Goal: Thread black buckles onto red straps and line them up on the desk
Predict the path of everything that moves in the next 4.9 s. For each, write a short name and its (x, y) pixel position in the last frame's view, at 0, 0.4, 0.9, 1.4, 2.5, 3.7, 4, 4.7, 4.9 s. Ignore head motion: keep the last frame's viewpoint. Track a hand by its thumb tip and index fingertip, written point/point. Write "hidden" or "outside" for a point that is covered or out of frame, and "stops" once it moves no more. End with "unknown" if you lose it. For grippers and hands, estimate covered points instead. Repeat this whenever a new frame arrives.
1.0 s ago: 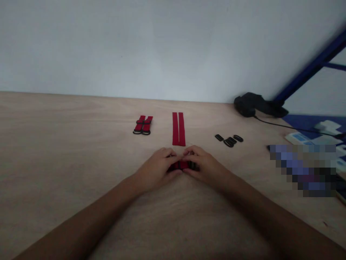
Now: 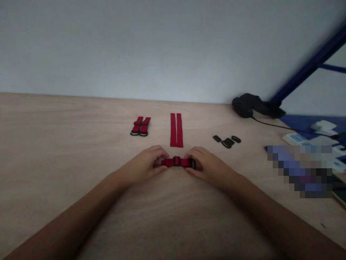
left hand: (166, 167)/(168, 160) (161, 163)/(162, 163) (162, 158)/(164, 155) (162, 161)/(167, 156) (164, 161)/(168, 162) (175, 167)/(179, 163) (176, 168)/(177, 164) (172, 169)/(177, 164) (175, 169)/(179, 162)
right hand: (188, 169)/(183, 161) (184, 169)/(183, 167) (186, 168)/(181, 166) (187, 170)/(182, 161) (177, 175)/(178, 168) (183, 166)/(178, 165) stops

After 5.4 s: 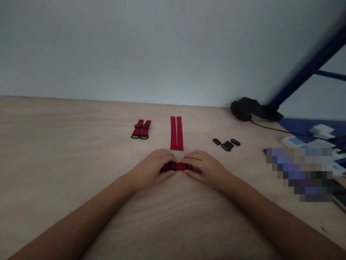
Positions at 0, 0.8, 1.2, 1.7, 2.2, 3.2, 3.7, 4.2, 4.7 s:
red strap with black buckles: (177, 166) (171, 166) (161, 150) (152, 128) stops
red strap: (180, 133) (180, 133) (180, 133) (180, 133) (180, 133) (211, 151) (211, 188) (183, 183) (192, 174)
left hand: (176, 172)/(179, 164) (147, 143)/(152, 135) (144, 146)/(146, 138) (145, 146)/(146, 139) (144, 146)/(146, 136) (160, 154)/(164, 148) (166, 162)/(173, 159) (174, 181)/(179, 179) (171, 178)/(163, 176)
right hand: (185, 171)/(179, 166) (176, 183)/(171, 176) (161, 168)/(158, 159) (146, 146)/(149, 135) (149, 145)/(149, 135) (204, 155)/(208, 157) (205, 169)/(207, 170) (187, 179)/(179, 177) (213, 146)/(211, 144)

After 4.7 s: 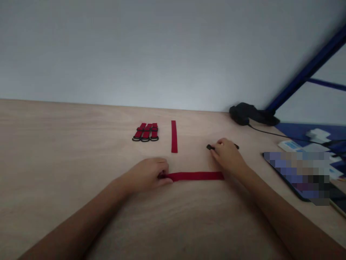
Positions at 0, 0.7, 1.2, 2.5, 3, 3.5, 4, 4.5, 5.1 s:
red strap: (192, 176) (192, 176) (177, 176) (188, 170) (184, 172) (183, 172) (183, 171) (181, 176) (182, 176)
black slider buckle: (211, 147) (193, 159) (175, 166) (169, 172) (173, 170) (178, 171) stops
left hand: (171, 180)/(164, 178) (175, 173)/(180, 162) (174, 166)/(171, 173) (166, 178)/(173, 173) (169, 177)/(176, 169) (176, 176)/(176, 167) (178, 177)/(179, 168) (178, 181)/(181, 177) (175, 181)/(177, 177)
right hand: (212, 149)/(210, 148) (198, 158)/(193, 160) (182, 175)/(178, 169) (185, 174)/(183, 172) (184, 168)/(187, 175) (184, 168)/(185, 175) (183, 173)/(177, 168) (182, 174)/(180, 176) (184, 173)/(183, 175)

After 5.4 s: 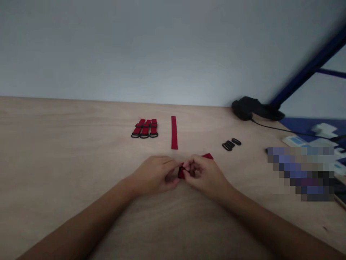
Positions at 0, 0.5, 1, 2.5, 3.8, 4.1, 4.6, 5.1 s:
red strap: (182, 174) (183, 174) (183, 171) (185, 166) (182, 172) (184, 171) stops
left hand: (176, 179)/(175, 176) (177, 179)/(175, 178) (178, 179)/(174, 176) (177, 169)/(181, 166) (166, 168)/(170, 168) (176, 176)/(179, 166) (180, 176)/(181, 166) (180, 177)/(179, 163)
right hand: (186, 172)/(184, 171) (186, 173)/(188, 169) (182, 173)/(186, 172) (184, 164)/(182, 166) (181, 179)/(177, 170) (182, 177)/(178, 168) (184, 174)/(180, 170) (183, 177)/(178, 165)

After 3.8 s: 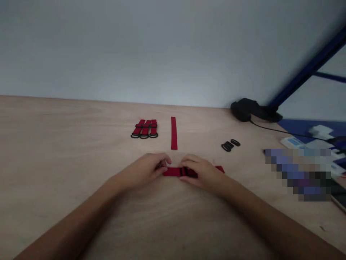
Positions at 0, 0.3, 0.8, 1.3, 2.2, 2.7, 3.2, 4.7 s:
red strap: (181, 172) (183, 171) (184, 171) (184, 171) (184, 170) (188, 169) (186, 170) (180, 169)
black slider buckle: (184, 172) (179, 170) (177, 169) (178, 169) (185, 170) (181, 168) (180, 170) (172, 169)
left hand: (165, 168)/(169, 169) (176, 176)/(179, 166) (179, 177)/(181, 166) (179, 177)/(179, 163) (173, 173)/(177, 177) (173, 178)/(189, 171) (181, 175)/(184, 174) (173, 173)/(179, 168)
right hand: (181, 179)/(176, 170) (181, 178)/(178, 168) (183, 174)/(180, 170) (182, 177)/(178, 165) (184, 178)/(186, 169) (186, 175)/(180, 168) (190, 172)/(188, 170) (192, 164)/(195, 166)

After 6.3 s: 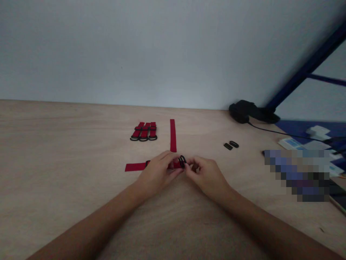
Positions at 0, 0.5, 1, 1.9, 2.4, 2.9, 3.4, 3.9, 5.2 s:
red strap: (151, 165) (152, 166) (167, 167) (171, 169) (172, 171) (173, 170) (174, 167) (178, 160) (181, 173)
black slider buckle: (148, 163) (147, 162) (153, 165) (164, 169) (164, 168) (164, 167) (165, 166) (185, 158) (176, 173)
black oval loop buckle: (183, 161) (180, 167) (176, 167) (179, 168) (180, 171) (182, 171) (186, 166) (191, 166) (198, 174)
left hand: (181, 169)/(183, 158) (180, 173)/(183, 162) (178, 174)/(176, 164) (180, 177)/(181, 164) (181, 179)/(182, 167) (183, 177)/(188, 169) (176, 166)/(181, 155) (167, 160)/(172, 159) (179, 181)/(180, 176)
right hand: (186, 166)/(182, 168) (182, 170)/(183, 175) (187, 170)/(188, 167) (187, 161)/(188, 160) (183, 169)/(184, 171) (184, 168)/(187, 164) (185, 171)/(181, 167) (193, 167)/(189, 165) (186, 177)/(185, 173)

